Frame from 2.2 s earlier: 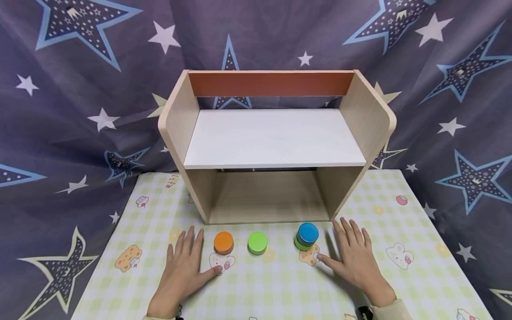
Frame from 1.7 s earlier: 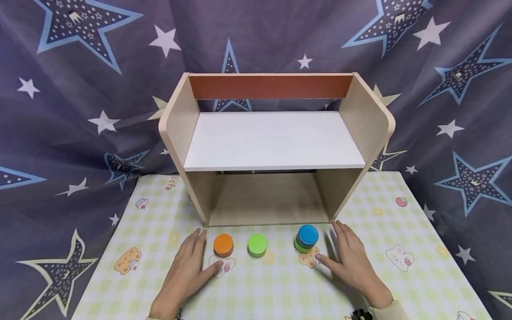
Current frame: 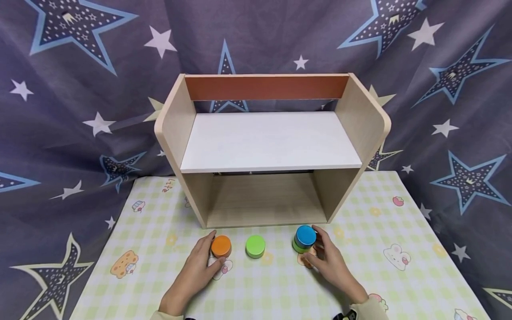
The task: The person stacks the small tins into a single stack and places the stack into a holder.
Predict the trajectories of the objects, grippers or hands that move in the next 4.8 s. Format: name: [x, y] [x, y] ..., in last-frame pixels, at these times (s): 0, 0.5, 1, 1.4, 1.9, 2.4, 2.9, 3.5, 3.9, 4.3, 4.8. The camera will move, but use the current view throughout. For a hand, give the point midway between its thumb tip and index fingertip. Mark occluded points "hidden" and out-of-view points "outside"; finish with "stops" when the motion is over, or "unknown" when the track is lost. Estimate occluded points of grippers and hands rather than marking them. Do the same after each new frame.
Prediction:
orange round tin: [221, 246] [222, 246] [221, 246] [222, 245] [226, 241] [233, 238] [243, 239] [249, 236] [254, 234] [258, 234] [265, 232]
left hand: [215, 243] [216, 242] [215, 242] [216, 241] [220, 237] [227, 233] [236, 233] [243, 231] [248, 229] [253, 229] [260, 226]

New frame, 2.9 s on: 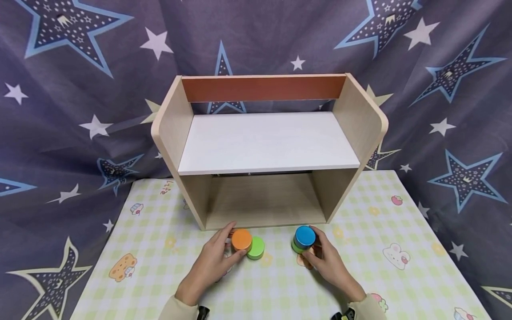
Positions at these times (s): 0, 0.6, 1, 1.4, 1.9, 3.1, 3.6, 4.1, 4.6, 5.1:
orange round tin: [242, 240] [248, 238] [253, 236] [257, 235] [264, 233] [276, 226] [283, 226] [292, 226] [299, 227] [304, 228]
left hand: [235, 235] [242, 232] [247, 231] [252, 230] [258, 227] [270, 221] [277, 222] [285, 222] [292, 222] [298, 223]

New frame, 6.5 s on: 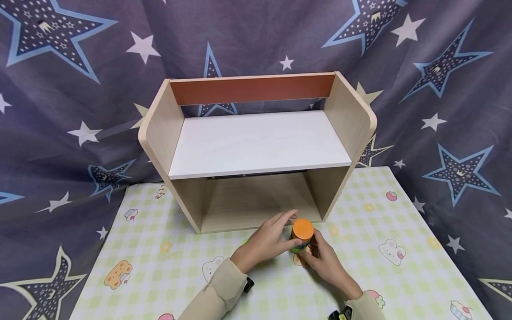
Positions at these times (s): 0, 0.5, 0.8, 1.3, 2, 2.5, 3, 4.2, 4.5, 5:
green round tin: [248, 251] [248, 251] [248, 251] [248, 251] [248, 251] [248, 251] [246, 250] [247, 247] [250, 245] [253, 240]
left hand: [293, 225] [282, 225] [273, 226] [256, 228] [244, 236] [245, 240] [245, 242] [247, 239] [250, 237] [254, 232]

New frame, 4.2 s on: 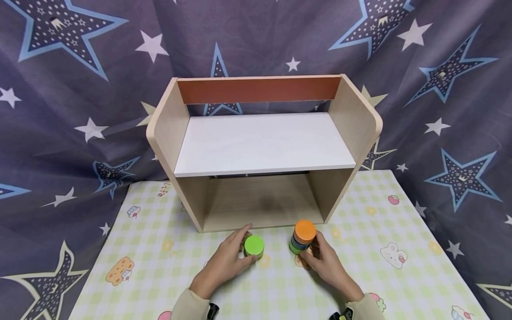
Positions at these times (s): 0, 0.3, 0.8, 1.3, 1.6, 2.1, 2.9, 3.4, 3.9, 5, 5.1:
green round tin: [254, 245] [257, 243] [262, 238] [265, 235] [267, 233] [272, 229] [281, 224] [288, 222] [297, 221] [307, 224] [306, 224]
left hand: [249, 239] [253, 236] [257, 232] [259, 229] [262, 227] [266, 223] [276, 219] [283, 217] [292, 216] [303, 218] [303, 218]

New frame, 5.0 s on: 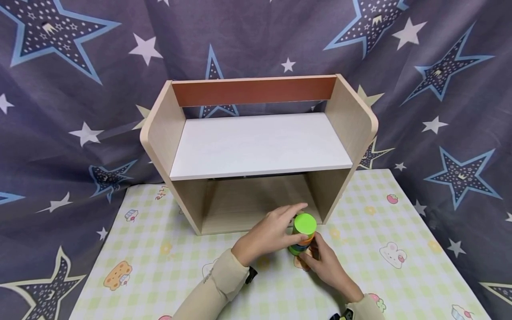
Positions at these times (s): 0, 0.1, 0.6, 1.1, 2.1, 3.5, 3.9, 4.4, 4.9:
left hand: [301, 219] [301, 220] [299, 222] [287, 225] [282, 236] stops

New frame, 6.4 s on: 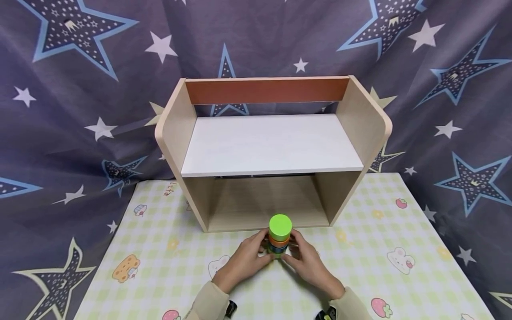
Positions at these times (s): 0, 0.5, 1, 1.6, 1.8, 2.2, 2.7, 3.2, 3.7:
orange round tin: [279, 240] [277, 240] [277, 238] [279, 235] [279, 234] [279, 230] [278, 227] [279, 220] [279, 216]
green round tin: [280, 227] [277, 226] [278, 223] [281, 218] [281, 217] [281, 213] [280, 208] [280, 202] [280, 197]
blue round tin: [278, 248] [275, 249] [276, 246] [277, 244] [277, 243] [278, 240] [278, 236] [277, 231] [278, 227]
green round tin: [277, 255] [274, 256] [275, 254] [276, 252] [277, 251] [277, 248] [277, 245] [277, 241] [277, 238]
left hand: [270, 240] [266, 240] [266, 237] [268, 235] [268, 234] [268, 232] [267, 229] [266, 224] [266, 221]
right hand: [276, 240] [273, 240] [273, 239] [275, 237] [276, 236] [276, 233] [276, 230] [276, 225] [277, 222]

